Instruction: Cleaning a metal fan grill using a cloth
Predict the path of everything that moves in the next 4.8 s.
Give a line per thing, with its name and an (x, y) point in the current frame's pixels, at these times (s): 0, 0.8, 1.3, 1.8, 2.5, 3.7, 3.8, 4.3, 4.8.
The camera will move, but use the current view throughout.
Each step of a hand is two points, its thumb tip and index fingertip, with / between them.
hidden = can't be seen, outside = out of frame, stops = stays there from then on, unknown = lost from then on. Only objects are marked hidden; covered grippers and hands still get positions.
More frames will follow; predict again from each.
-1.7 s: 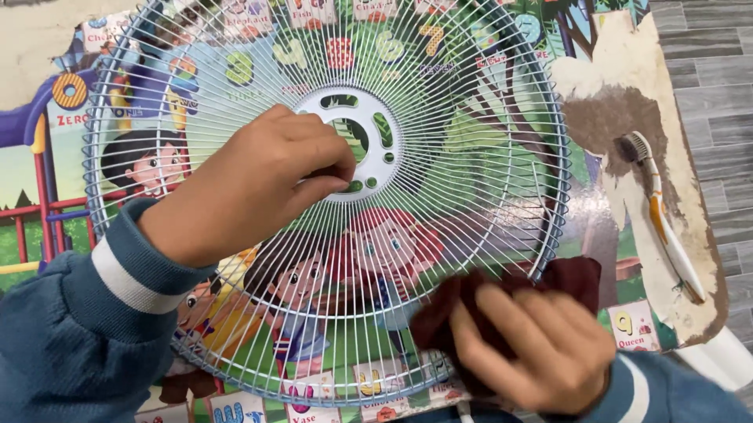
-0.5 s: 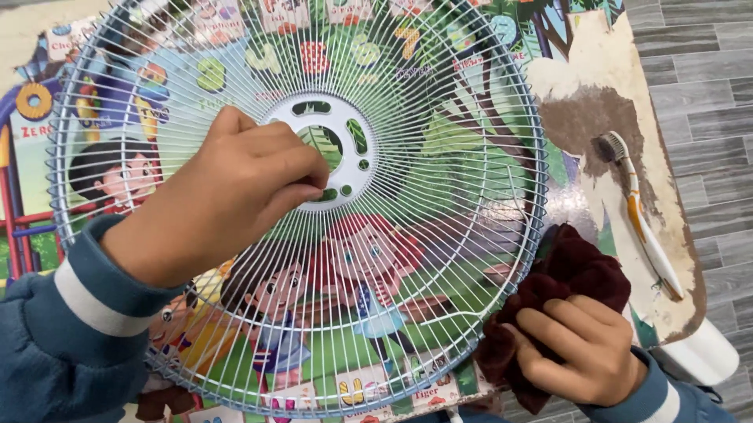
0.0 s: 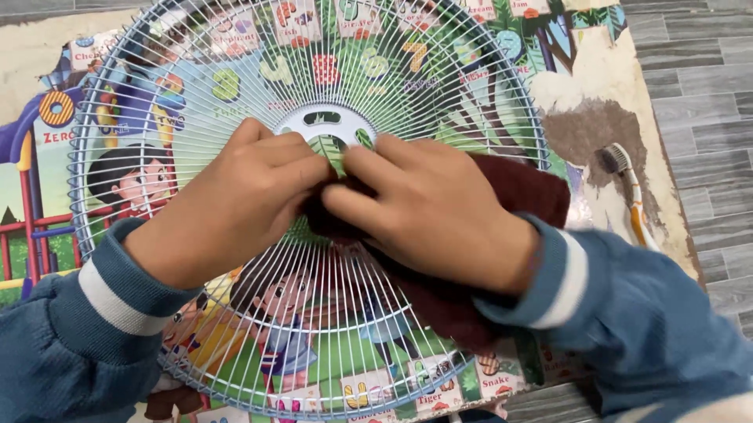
dark maroon cloth: (465, 241) (561, 284) (567, 280) (576, 281) (573, 276) (537, 255) (461, 250) (483, 258) (574, 281)
left hand: (300, 196)/(323, 184) (321, 209)/(320, 194) (320, 207)/(320, 196) (320, 206)/(320, 193) (320, 205)/(318, 194) (330, 205)/(326, 194) (325, 204)/(326, 191) (328, 202)/(313, 198) (329, 199)/(332, 185)
right hand: (352, 208)/(357, 192) (522, 310)/(547, 318) (526, 291)/(542, 273) (535, 305)/(551, 292) (537, 301)/(531, 284) (494, 263)/(504, 226) (411, 232)/(406, 194) (430, 237)/(422, 212) (539, 310)/(554, 300)

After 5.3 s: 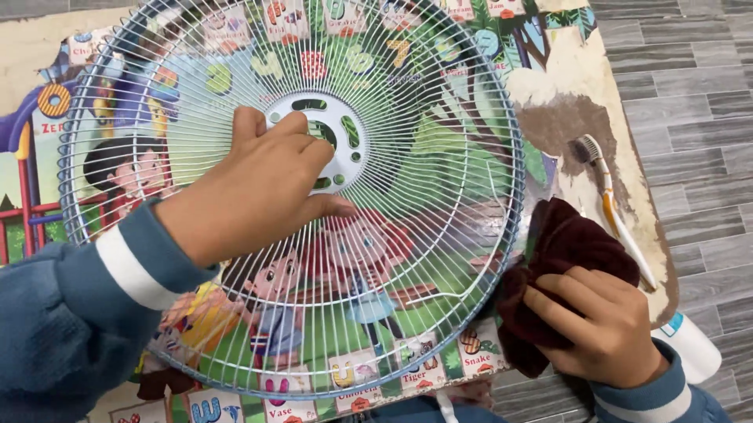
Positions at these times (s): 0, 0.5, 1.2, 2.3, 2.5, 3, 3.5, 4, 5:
round metal fan grill: (308, 148) (328, 162) (321, 165) (327, 169) (329, 171) (325, 170) (323, 168) stops
dark maroon cloth: (562, 276) (554, 291) (435, 261) (435, 272) (427, 269) (483, 232) (435, 229) (525, 310) (479, 294)
left hand: (351, 216)/(317, 183) (315, 220)/(313, 187) (310, 221)/(321, 183) (321, 224)/(327, 189) (315, 212)/(326, 188) (323, 231)/(325, 193) stops
right hand: (536, 326)/(529, 293) (535, 299)/(548, 268) (376, 228)/(348, 181) (383, 235)/(366, 205) (382, 218)/(376, 183) (491, 236)/(479, 183) (392, 236)/(360, 197) (470, 354)/(465, 350) (444, 296)/(434, 294)

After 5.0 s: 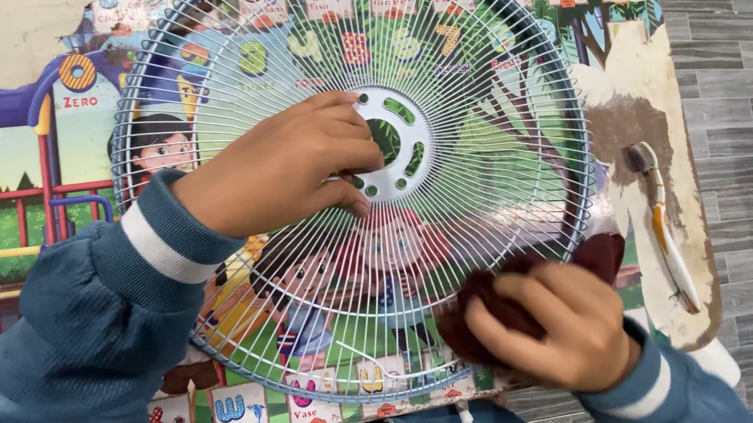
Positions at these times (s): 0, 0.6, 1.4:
dark maroon cloth: (524, 303) (564, 326) (557, 304)
right hand: (482, 301)/(474, 299) (504, 362)/(498, 368) (503, 325)/(506, 307)

